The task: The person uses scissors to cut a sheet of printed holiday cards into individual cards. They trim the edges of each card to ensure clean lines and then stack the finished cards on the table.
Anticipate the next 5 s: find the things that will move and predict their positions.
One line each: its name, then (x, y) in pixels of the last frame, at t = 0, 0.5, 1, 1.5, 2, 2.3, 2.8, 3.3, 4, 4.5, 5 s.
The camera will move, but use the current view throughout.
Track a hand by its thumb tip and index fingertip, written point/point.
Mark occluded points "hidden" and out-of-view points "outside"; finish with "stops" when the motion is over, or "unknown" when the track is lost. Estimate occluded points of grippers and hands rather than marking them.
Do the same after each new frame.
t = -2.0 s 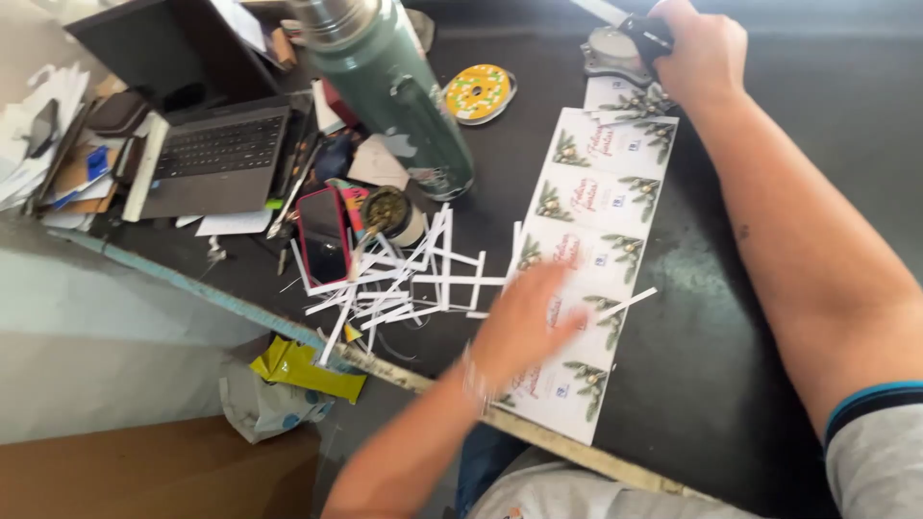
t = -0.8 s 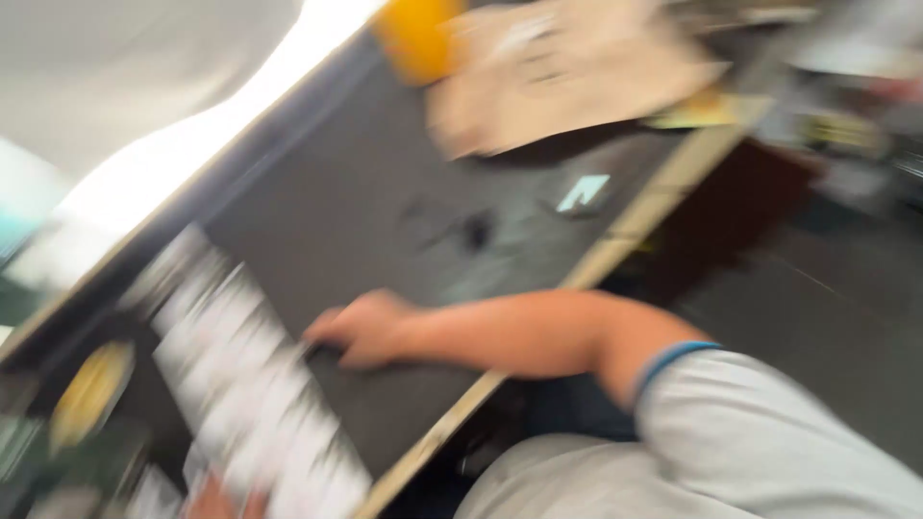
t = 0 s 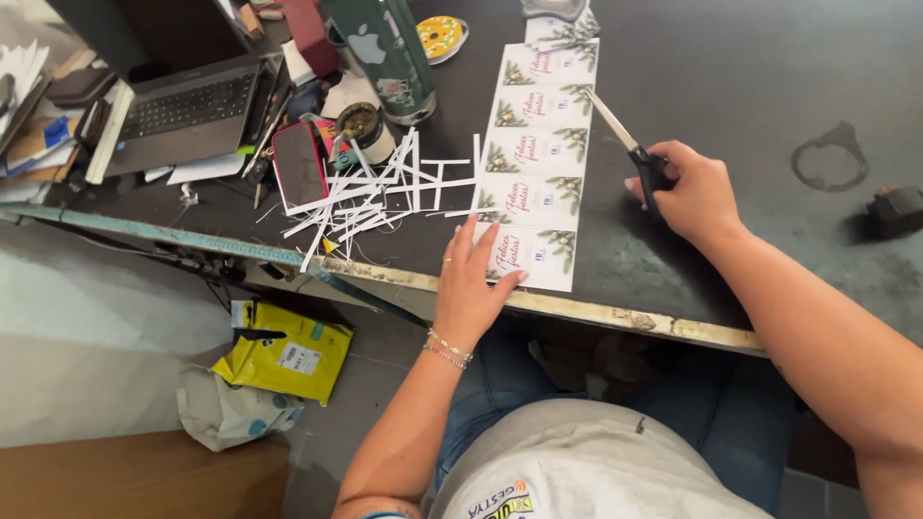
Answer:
black-handled scissors: (637, 154) (589, 204) (583, 208) (586, 205) (656, 137) (650, 144) (719, 91) (778, 71) (849, 59) (835, 81) (829, 108)
sheet of printed holiday cards: (537, 161) (537, 161) (510, 153) (526, 151) (538, 151) (542, 166) (609, 149) (677, 132) (705, 93) (665, 77) (656, 76)
thin white paper strip: (470, 212) (476, 217) (465, 215) (475, 225) (468, 185) (474, 172) (414, 214) hidden hidden hidden hidden
left hand: (525, 278)/(496, 226) (509, 263)/(477, 219) (500, 250)/(485, 222) (495, 240)/(478, 215) (531, 217)/(514, 177) (550, 214)/(529, 162) (486, 202)/(484, 187) (615, 145)/(616, 172) (674, 207)/(684, 179) (654, 203)/(677, 159) (646, 180)/(657, 133)
right hand: (629, 188)/(648, 161) (598, 225)/(597, 193) (598, 231)/(597, 199) (602, 231)/(600, 198) (632, 178)/(649, 160) (633, 184)/(639, 175) (681, 155)/(696, 124) (742, 138)/(749, 108) (752, 125)/(797, 79) (751, 129)/(799, 102) (748, 118)/(802, 97)

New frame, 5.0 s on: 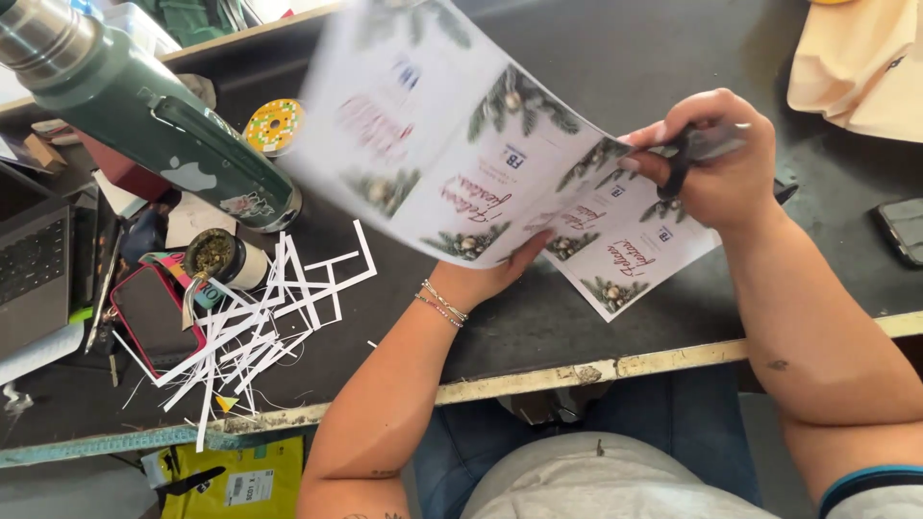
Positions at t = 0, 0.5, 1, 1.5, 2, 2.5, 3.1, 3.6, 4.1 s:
black-handled scissors: (692, 144) (655, 179) (670, 165) (534, 215) (550, 194) (548, 196) (548, 197) (547, 198) (567, 190)
sheet of printed holiday cards: (526, 180) (483, 204) (411, 152) (316, 185) (368, 200) (374, 198) (368, 197) (361, 191) (404, 187)
left hand: (547, 242)/(541, 194) (565, 278)/(558, 296) (483, 183)/(514, 220) (416, 173)/(452, 184) (467, 177)/(495, 194) (483, 182)/(505, 197) (475, 183)/(494, 187) (473, 182)/(497, 199) (506, 195)/(527, 200)
right hand: (622, 165)/(664, 137) (595, 165)/(625, 160) (589, 187)/(628, 160) (530, 254)/(529, 244) (547, 237)/(537, 227) (543, 238)/(535, 228) (536, 241)/(537, 236) (535, 241)/(537, 236) (546, 229)/(549, 225)

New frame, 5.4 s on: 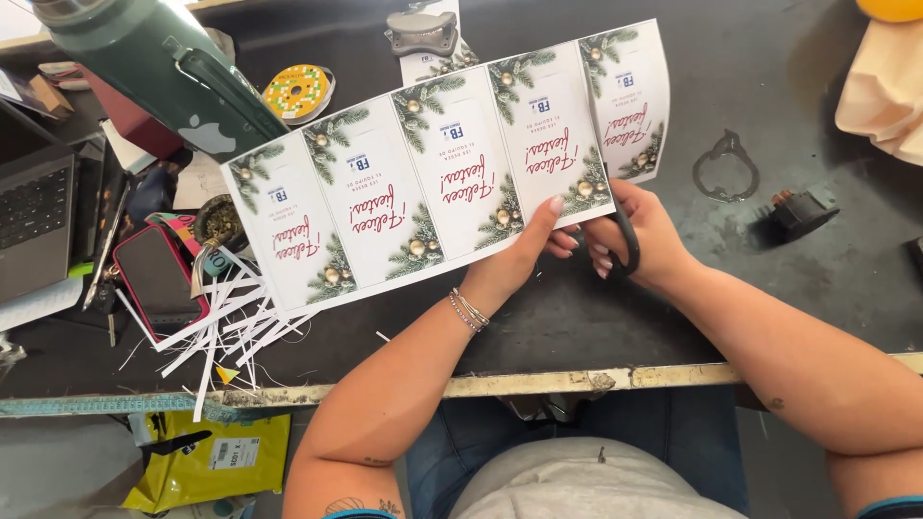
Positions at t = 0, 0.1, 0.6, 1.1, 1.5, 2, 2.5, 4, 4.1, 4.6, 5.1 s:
black-handled scissors: (613, 195) (611, 194) (600, 193) (597, 198) (584, 181) (585, 168) (649, 122) (568, 199) stops
sheet of printed holiday cards: (454, 166) (455, 165) (460, 199) (440, 206) (420, 205) (387, 186) (412, 171) (425, 160) stops
single holiday card: hidden hidden (609, 146) (592, 161) (592, 161) (573, 208) (517, 280) stops
left hand: (560, 199)/(571, 220) (559, 197)/(569, 218) (562, 207)/(580, 236) (557, 206)/(577, 232) (532, 198)/(553, 216) (500, 172)/(524, 189) (547, 193)/(557, 220) (520, 173)/(526, 176) (522, 172)/(528, 176) (523, 173)/(533, 180) (525, 173)/(534, 180)
right hand: (584, 221)/(588, 217) (580, 219)/(586, 218) (575, 210)/(575, 215) (568, 217)/(575, 223) (569, 213)/(572, 218) (610, 213)/(612, 173) (602, 180)/(619, 161) (568, 240)/(554, 233) (569, 239)/(554, 233) (561, 238)/(557, 237) (559, 246)/(558, 239)

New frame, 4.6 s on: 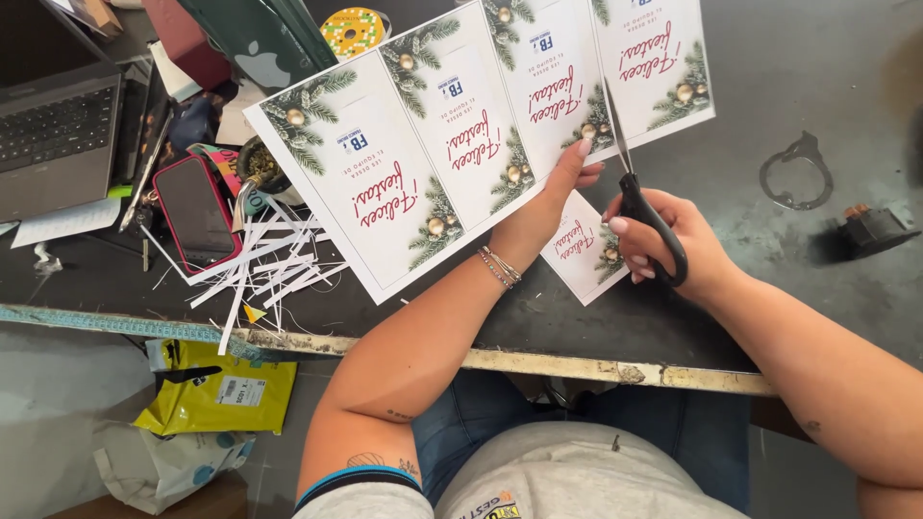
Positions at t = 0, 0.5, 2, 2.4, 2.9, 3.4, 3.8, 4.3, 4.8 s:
black-handled scissors: (630, 182) (629, 182) (653, 189) (683, 171) (682, 177) (686, 168) (664, 176) (639, 186) (631, 179)
sheet of printed holiday cards: (487, 123) (484, 122) (532, 142) (562, 138) (564, 147) (567, 154) (534, 176) (512, 178) (478, 168)
single holiday card: hidden hidden hidden hidden hidden hidden (681, 115) (589, 218) (589, 218)
left hand: (588, 148)/(595, 157) (590, 148)/(596, 157) (610, 182)/(621, 178) (655, 200)/(660, 199) (652, 209)/(658, 211) (661, 198)/(656, 238) (648, 212)/(652, 243) (629, 203)/(641, 236) (595, 177)/(610, 202)
right hand: (613, 222)/(607, 222) (609, 231)/(608, 223) (612, 218)/(626, 220) (635, 212)/(650, 209) (633, 218)/(649, 212) (638, 205)/(652, 208) (613, 206)/(624, 210) (609, 211)/(618, 222) (617, 211)/(620, 211)

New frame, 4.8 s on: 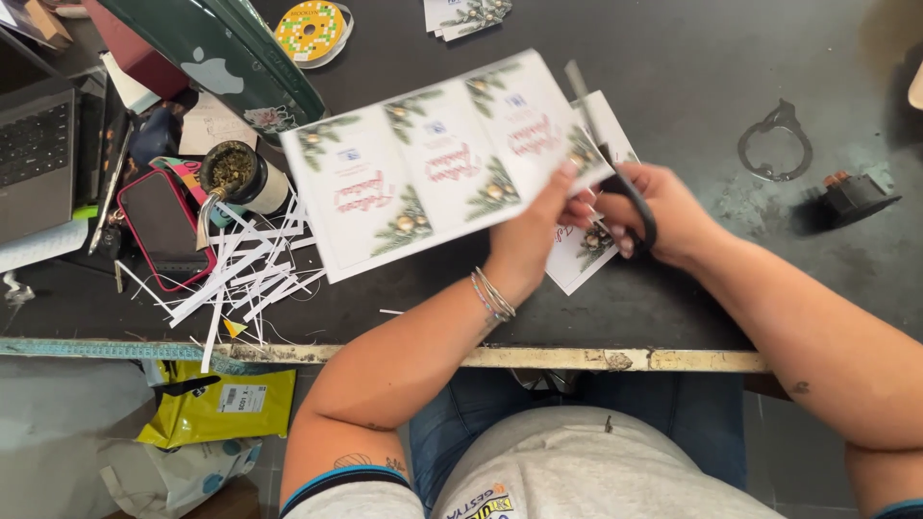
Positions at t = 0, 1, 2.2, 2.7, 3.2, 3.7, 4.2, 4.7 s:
black-handled scissors: (606, 161) (684, 94) (592, 184) (603, 176) stops
sheet of printed holiday cards: (447, 161) (451, 98) (444, 67) (509, 81) (509, 85) (504, 84) (499, 86) (508, 86)
left hand: (568, 162)/(586, 187) (566, 145)/(560, 198) (506, 101)/(521, 104) (558, 133)/(570, 133) (554, 123)/(561, 124) (558, 131)/(570, 122) (566, 132)/(578, 137) (557, 136)/(575, 137)
right hand: (593, 196)/(598, 195) (632, 150)/(650, 147) (584, 230)/(583, 220) (596, 226)/(580, 216) (591, 228)/(580, 219) (580, 226)/(580, 218) stops

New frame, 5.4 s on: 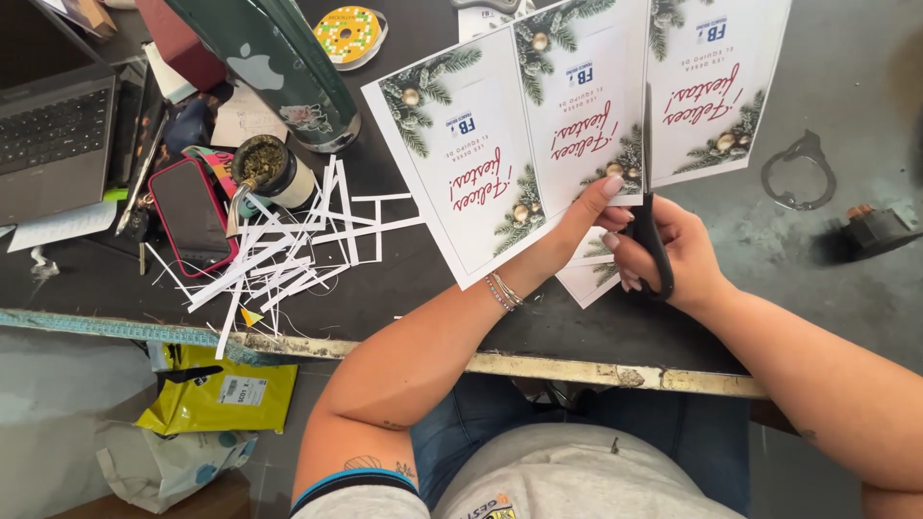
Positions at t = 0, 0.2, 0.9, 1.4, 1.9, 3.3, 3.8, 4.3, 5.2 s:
black-handled scissors: (646, 196) (647, 198) (672, 195) (672, 196) (671, 194) (643, 195) (639, 185) (752, 121) (611, 208)
sheet of printed holiday cards: (577, 115) (577, 115) (603, 139) (608, 141) (606, 142) (555, 172) (549, 171) (584, 131) (507, 54)
single holiday card: hidden hidden hidden hidden hidden (674, 138) (674, 203) stops
left hand: (607, 183)/(624, 181) (605, 182)/(623, 184) (648, 218)/(653, 233) (658, 213)/(660, 239) (653, 207)/(656, 243) (637, 206)/(634, 253) (631, 202)/(632, 250) (637, 206)/(623, 208) (517, 108)/(516, 96)
right hand: (608, 238)/(613, 228) (605, 237)/(614, 230) (625, 240)/(638, 230) (627, 233)/(637, 231) (628, 236)/(642, 230) (608, 219)/(612, 214) (613, 213)/(617, 214) (673, 174)/(705, 148) (599, 255)/(609, 246)

